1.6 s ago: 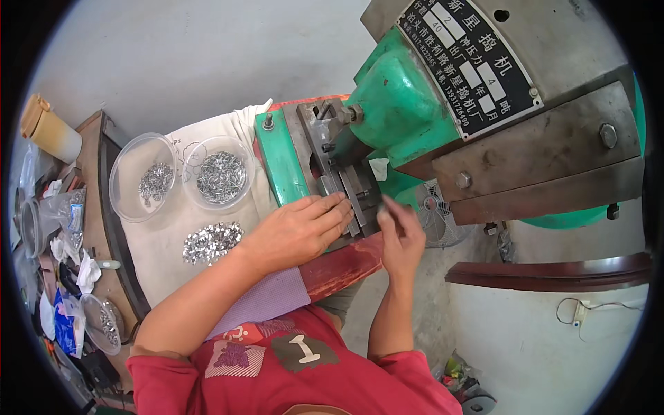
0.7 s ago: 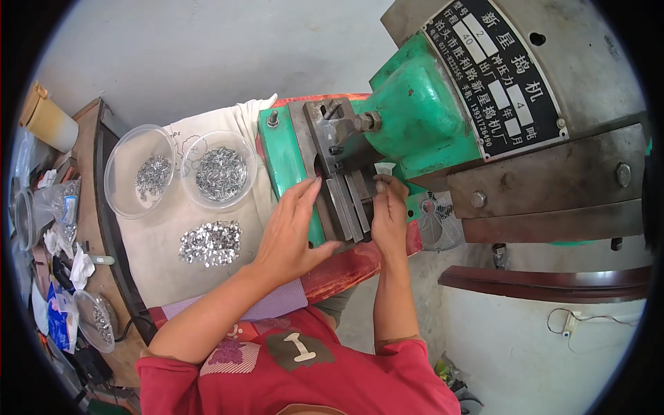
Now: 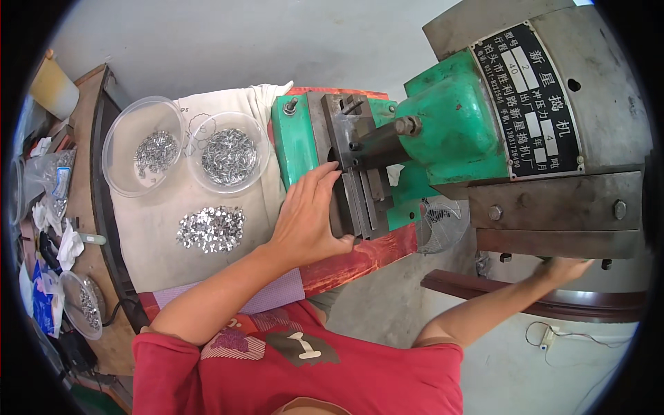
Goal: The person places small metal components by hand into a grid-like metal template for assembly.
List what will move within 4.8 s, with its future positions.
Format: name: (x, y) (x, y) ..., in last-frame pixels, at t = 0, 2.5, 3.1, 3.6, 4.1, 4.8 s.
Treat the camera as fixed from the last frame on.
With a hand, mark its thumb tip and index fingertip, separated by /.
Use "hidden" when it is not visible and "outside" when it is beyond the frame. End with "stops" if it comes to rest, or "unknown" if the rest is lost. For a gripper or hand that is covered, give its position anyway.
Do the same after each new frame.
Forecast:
grooved metal template bar: (351, 199) (351, 175) (353, 193) (349, 202) stops
plain dark metal bar: (357, 199) (358, 176) (360, 194) (356, 203) stops
green press handwheel: hidden hidden hidden (637, 203) (635, 203) (639, 265)
left hand: (345, 235)/(337, 171) (352, 198)/(344, 137) (343, 219)/(342, 158) (341, 238)/(336, 176) (336, 235)/(336, 172) (340, 240)/(341, 164)
right hand: (583, 244)/(589, 241) (569, 211)/(574, 208) (599, 254)/(601, 251) (567, 242)/(576, 242) (545, 240)/(558, 241) (381, 192)/(376, 203)

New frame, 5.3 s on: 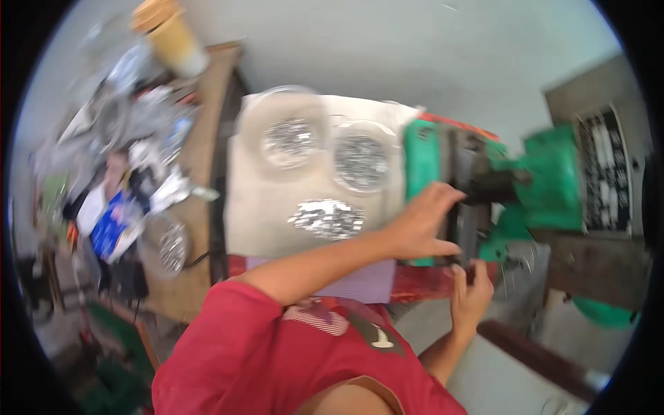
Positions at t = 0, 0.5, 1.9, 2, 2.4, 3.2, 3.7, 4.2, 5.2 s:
grooved metal template bar: (456, 223) (447, 253) (291, 108) (294, 111) (282, 115) (278, 124) (287, 91) (283, 104) (257, 105)
plain dark metal bar: (470, 270) (482, 302) (324, 124) (309, 131) (296, 132) (308, 130) (318, 135) (317, 142) (287, 127)
left hand: (451, 253)/(461, 194) (445, 267)/(441, 251) (289, 134)/(291, 117) (291, 137)/(294, 119) (281, 139)/(281, 121) (278, 144)/(281, 123) (290, 115)/(286, 107) (286, 110)/(280, 107) (261, 100)/(264, 97)
right hand: (454, 266)/(466, 269) (475, 311)/(480, 305) (326, 93)/(326, 93) (308, 103)/(315, 107) (291, 108)/(302, 111) (307, 101)/(315, 103) (318, 120)/(322, 116) (308, 118)/(315, 116) (283, 117)/(289, 106)

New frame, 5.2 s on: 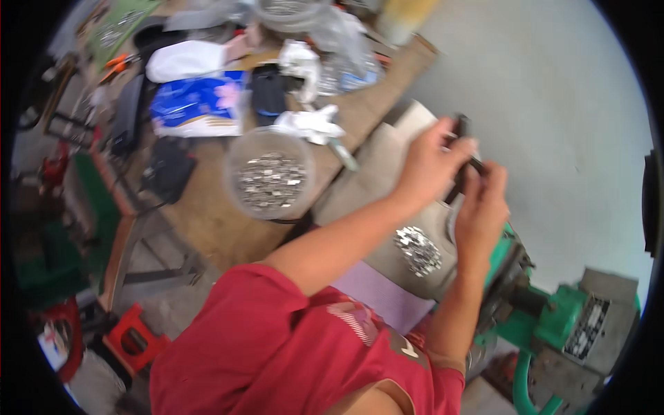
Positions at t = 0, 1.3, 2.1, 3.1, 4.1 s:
grooved metal template bar: (458, 140) (451, 138) (445, 144) (443, 136) (439, 205)
plain dark metal bar: (465, 178) (461, 164) (455, 166) (448, 163) (462, 191)
left hand: (468, 144)/(465, 140) (458, 129)/(459, 140) (451, 133)/(453, 141) (452, 125)/(447, 134) (441, 194)/(439, 210)
right hand: (470, 171)/(478, 166) (454, 167)/(461, 153) (454, 167)/(457, 157) (448, 177)/(452, 164) (457, 190)/(458, 181)

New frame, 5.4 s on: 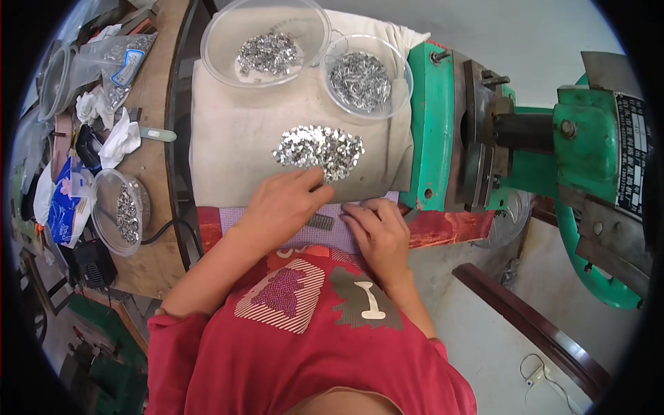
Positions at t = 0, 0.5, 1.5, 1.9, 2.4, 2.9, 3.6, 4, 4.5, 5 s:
left hand: (317, 202)/(320, 196) (318, 187)/(315, 182) (298, 227)/(300, 212) (307, 181)/(303, 172) (280, 198)/(274, 191) (278, 200)/(285, 189) (278, 206)/(272, 199) (282, 221)/(279, 213) (285, 222)/(280, 212) (288, 224)/(283, 212)
right hand: (348, 220)/(351, 209) (353, 215)/(355, 206) (370, 184)/(374, 178) (332, 212)/(334, 203) (315, 219)/(313, 210) (316, 174)/(314, 167) (317, 208)/(316, 199) (320, 181)/(319, 171) (312, 218)/(310, 210) (317, 183)/(315, 175)

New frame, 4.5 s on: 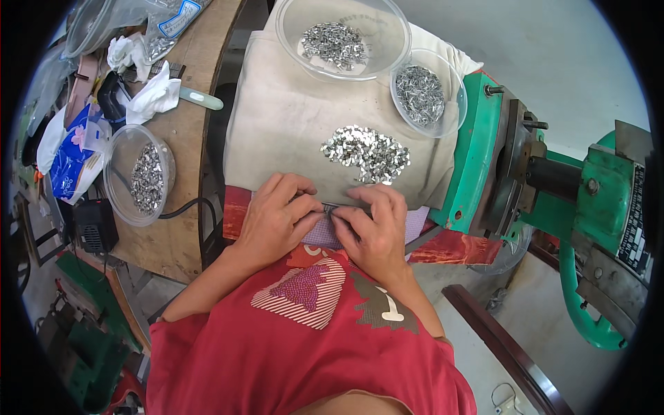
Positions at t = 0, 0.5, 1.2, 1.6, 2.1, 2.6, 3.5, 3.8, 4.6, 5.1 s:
left hand: (315, 217)/(313, 207) (317, 220)/(316, 207) (333, 221)/(332, 211) (331, 222)/(330, 212) (331, 226)/(330, 211) (336, 227)/(340, 218) (321, 188)/(325, 180) (326, 188)/(328, 180) (335, 223)/(335, 212) (328, 226)/(329, 207)
right hand: (342, 219)/(344, 211) (355, 185)/(356, 176) (356, 220)/(360, 212) (361, 190)/(362, 181) (363, 204)/(369, 195) (364, 195)/(366, 186) (363, 209)/(367, 202) (366, 202)/(370, 193) (362, 196)/(366, 190) (353, 223)/(360, 214)

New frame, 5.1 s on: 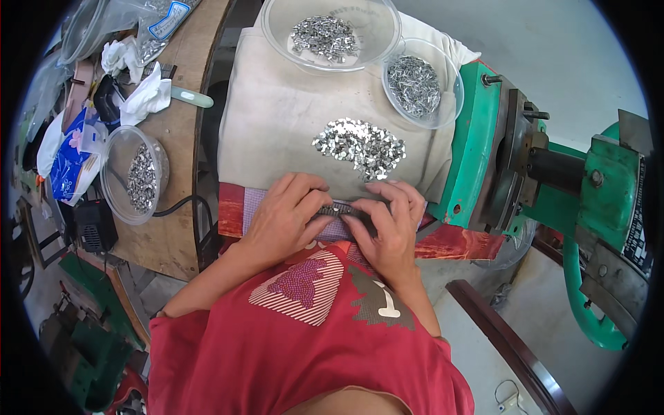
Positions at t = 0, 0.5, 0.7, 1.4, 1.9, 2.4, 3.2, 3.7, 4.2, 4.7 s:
left hand: (324, 222)/(324, 202) (325, 219)/(325, 205) (314, 215)/(315, 203) (313, 223)/(314, 204) (293, 213)/(293, 203) (322, 220)/(328, 208) (313, 186)/(313, 181) (314, 180)/(318, 172) (314, 191)/(311, 182) (327, 218)/(327, 211)
right hand: (349, 218)/(356, 209) (351, 222)/(353, 213) (355, 221)/(356, 212) (365, 186)/(369, 180) (365, 192)/(367, 185) (371, 195)/(374, 186) (357, 221)/(360, 214) (368, 192)/(363, 182) (345, 221)/(348, 214) (377, 189)/(379, 180)

